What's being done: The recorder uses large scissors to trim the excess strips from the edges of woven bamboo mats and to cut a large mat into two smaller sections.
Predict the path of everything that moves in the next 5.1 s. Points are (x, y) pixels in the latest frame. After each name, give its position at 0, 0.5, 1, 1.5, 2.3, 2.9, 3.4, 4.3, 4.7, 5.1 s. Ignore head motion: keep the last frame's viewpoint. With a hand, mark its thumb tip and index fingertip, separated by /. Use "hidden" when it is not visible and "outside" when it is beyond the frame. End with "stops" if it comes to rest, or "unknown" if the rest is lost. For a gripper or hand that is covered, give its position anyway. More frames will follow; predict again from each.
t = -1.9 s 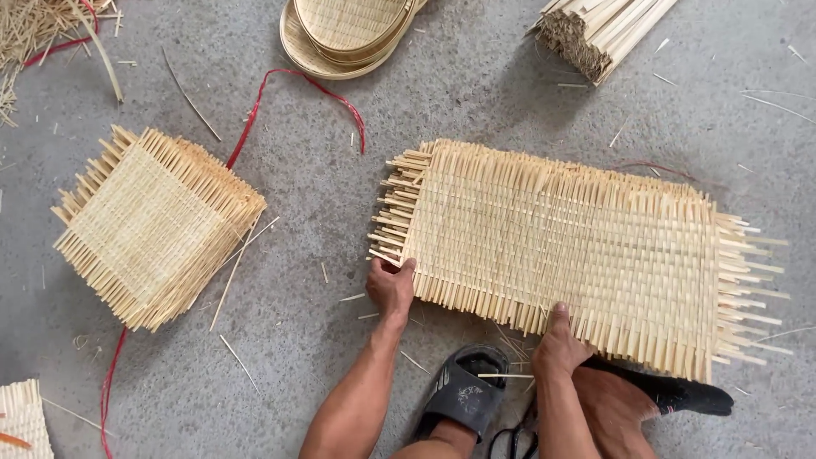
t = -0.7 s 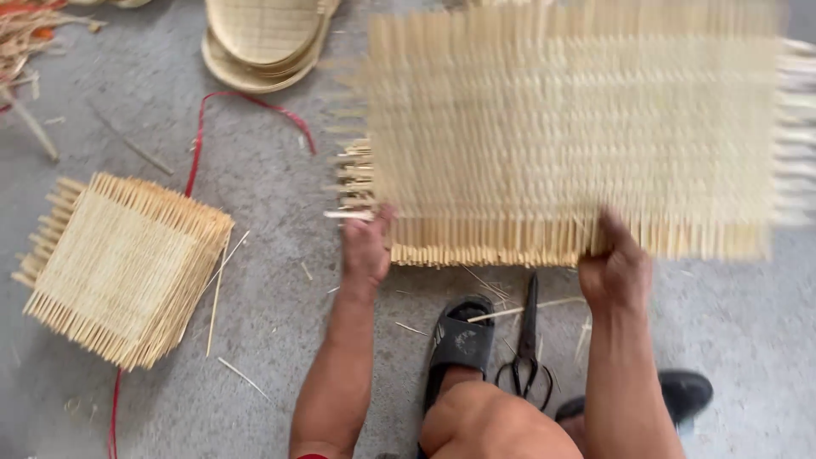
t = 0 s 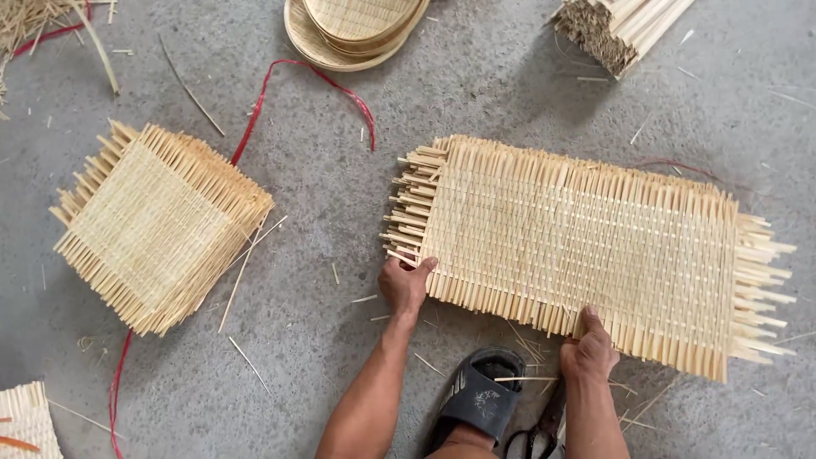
large black scissors: (546, 425) (546, 425) (546, 425) (546, 425) (546, 425) (563, 428) (553, 458) (562, 352) (545, 342) (555, 336)
pale woven bamboo mat: (580, 252) (574, 254) (582, 258) (583, 246) (610, 253) (599, 272) (596, 270) (594, 276) (586, 266) (587, 271)
left hand: (435, 262)/(418, 264) (432, 254)/(406, 260) (436, 260)/(421, 261) (465, 249)/(453, 233) (424, 299)/(470, 263) (513, 289)/(515, 283) (517, 285)/(518, 283) (512, 287)/(511, 283) (516, 290)/(514, 287) (516, 297)/(515, 290)
right hand: (594, 311)/(594, 314) (588, 311)/(586, 311) (594, 312)/(591, 313) (598, 316)/(586, 327) (582, 316)/(575, 308) (538, 456)/(570, 449) outside (534, 347)/(521, 373) (520, 355)/(517, 370) (532, 338)/(521, 360)

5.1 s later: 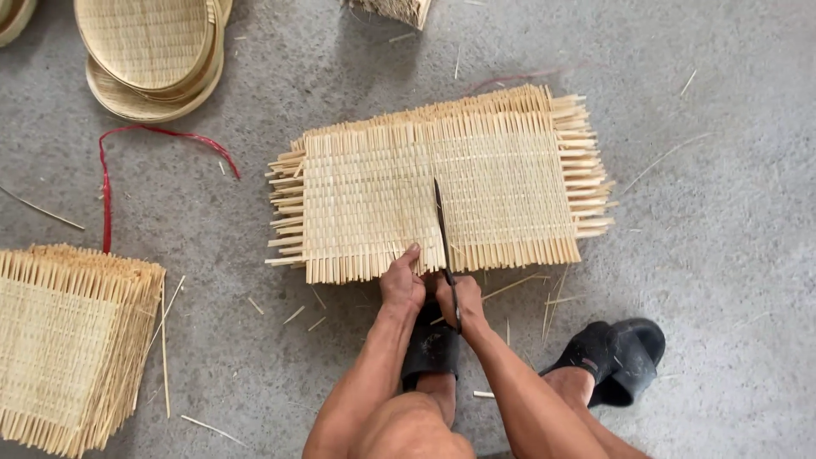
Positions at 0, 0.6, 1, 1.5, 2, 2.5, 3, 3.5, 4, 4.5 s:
large black scissors: (447, 261) (442, 260) (445, 247) (447, 230) (449, 204) (446, 183) (444, 194) (392, 219) stops
pale woven bamboo mat: (436, 194) (430, 196) (425, 188) (446, 174) (447, 174) (452, 162) (538, 151) (538, 151) hidden hidden
pale woven bamboo half-mat: hidden hidden hidden hidden hidden hidden (378, 173) (358, 147) (575, 146) (532, 162)
left hand: (415, 245)/(413, 241) (411, 238)/(412, 236) (409, 241)/(411, 241) (413, 235)/(416, 234) (415, 234)/(417, 229) (409, 234)/(411, 229) (393, 233)/(396, 226) (319, 277)/(317, 276) (451, 161)/(459, 141) (454, 165)/(458, 185)
right hand: (437, 273)/(440, 296) (432, 263)/(439, 294) (438, 266)/(439, 287) (439, 253)/(445, 264) (441, 217)/(443, 235) (438, 196)/(441, 227) (437, 215)/(441, 232) (526, 189)/(468, 196) (619, 221)/(587, 203) (523, 228)/(516, 225)

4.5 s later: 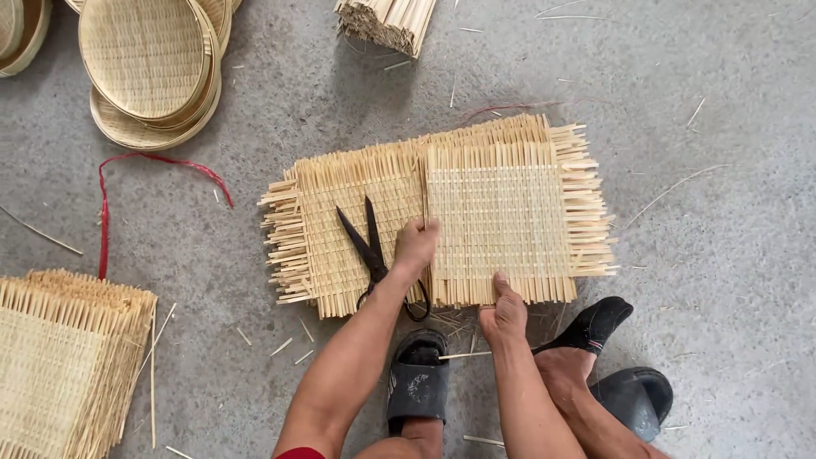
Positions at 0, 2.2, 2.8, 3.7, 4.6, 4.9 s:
large black scissors: (375, 261) (375, 261) (368, 280) (548, 342) (497, 350) (497, 350)
pale woven bamboo half-mat: (500, 222) (45, 366) (31, 386) stops
left hand: (431, 212)/(437, 231) (90, 360)/(111, 344) (320, 308)/(311, 306) (336, 298)/(324, 295) (311, 307)/(300, 308) (329, 302)/(322, 298)
right hand: (503, 274)/(498, 269) (505, 345)/(502, 348) (375, 318)/(404, 288) (539, 345)/(561, 359) (508, 291)/(507, 296) (499, 293)/(503, 296)

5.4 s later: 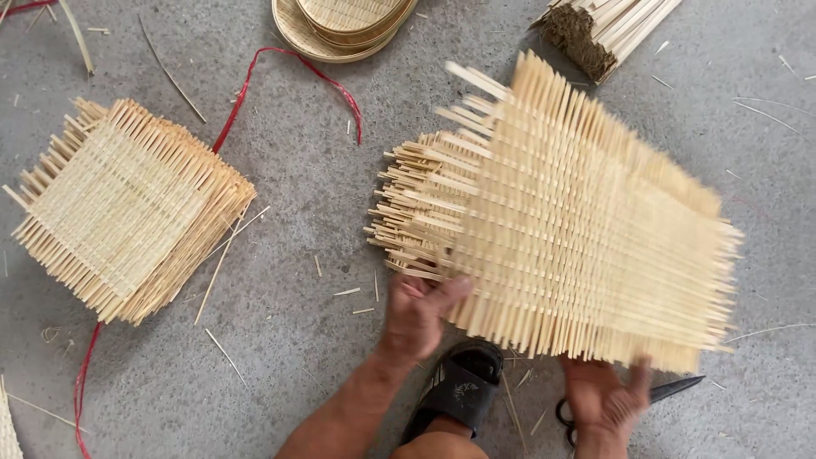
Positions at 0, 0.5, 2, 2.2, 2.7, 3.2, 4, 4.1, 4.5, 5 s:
large black scissors: (657, 394) (657, 394) (657, 394) (657, 394) (649, 398) (573, 430) (554, 345) (553, 342) (553, 324) (550, 311)
golden woven bamboo mat: (587, 229) (621, 252) (581, 223) (569, 221) (541, 235) (531, 225) (523, 230) (526, 230) (537, 238) (531, 242)
left hand: (464, 280)/(462, 280) (443, 267)/(438, 274) (439, 266)/(448, 243) (474, 293)/(479, 286) (499, 285)/(500, 277) (502, 273)/(501, 270) (501, 277)/(498, 273) (498, 276)/(494, 273) (506, 281)/(503, 282) (501, 287)/(501, 285)
right hand: (642, 358)/(610, 336) (636, 339)/(648, 336) (640, 314)/(645, 299) (602, 305)/(595, 297) (586, 396)/(623, 418) (534, 433)/(529, 437) (508, 355)/(504, 372) (506, 351)/(502, 368) (511, 332)/(506, 350) (513, 318)/(505, 338)

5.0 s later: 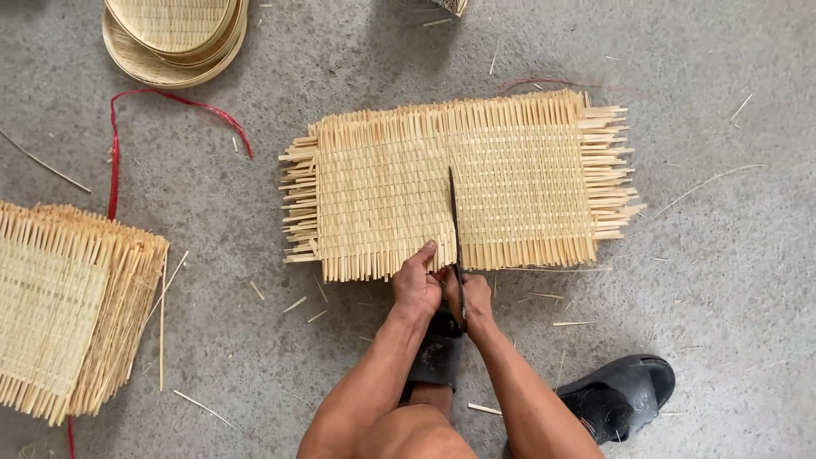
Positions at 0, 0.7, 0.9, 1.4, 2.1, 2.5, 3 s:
large black scissors: (458, 255) (464, 227) (459, 226) (464, 199) (457, 180) (448, 203) (413, 219)
golden woven bamboo mat: (453, 189) (456, 191) (456, 194) (462, 188) (468, 192) (546, 197) (617, 152)
golden woven bamboo half-mat: hidden hidden hidden hidden hidden (381, 180) (574, 210)
left hand: (429, 244)/(430, 242) (426, 242)/(425, 242) (424, 245)/(423, 243) (422, 247)/(423, 244) (414, 256)/(411, 250) (384, 257)/(390, 252) (444, 224)/(450, 177)
right hand: (449, 269)/(451, 290) (459, 242)/(464, 268) (452, 236)/(453, 265) (451, 217)/(454, 247) (452, 203)/(450, 227) (428, 227)/(455, 240) (675, 282)/(615, 227)

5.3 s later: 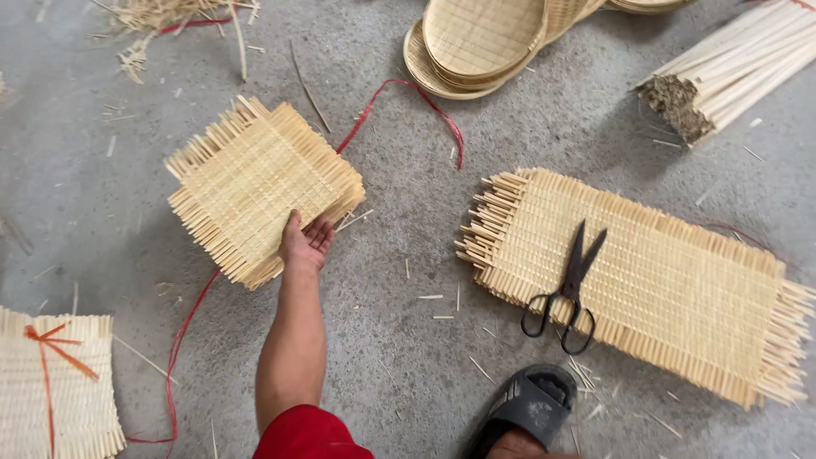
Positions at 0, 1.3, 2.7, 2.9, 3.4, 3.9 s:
large black scissors: (570, 288) (654, 300) (702, 334) stops
golden woven bamboo mat: (637, 283) (699, 233) (643, 246) (629, 247) (632, 237) (683, 243)
left hand: (290, 214)/(309, 222) (504, 267)/(499, 266) (493, 260)/(482, 260) (491, 259)/(476, 261) (538, 248)/(527, 245) (534, 259)/(531, 270)

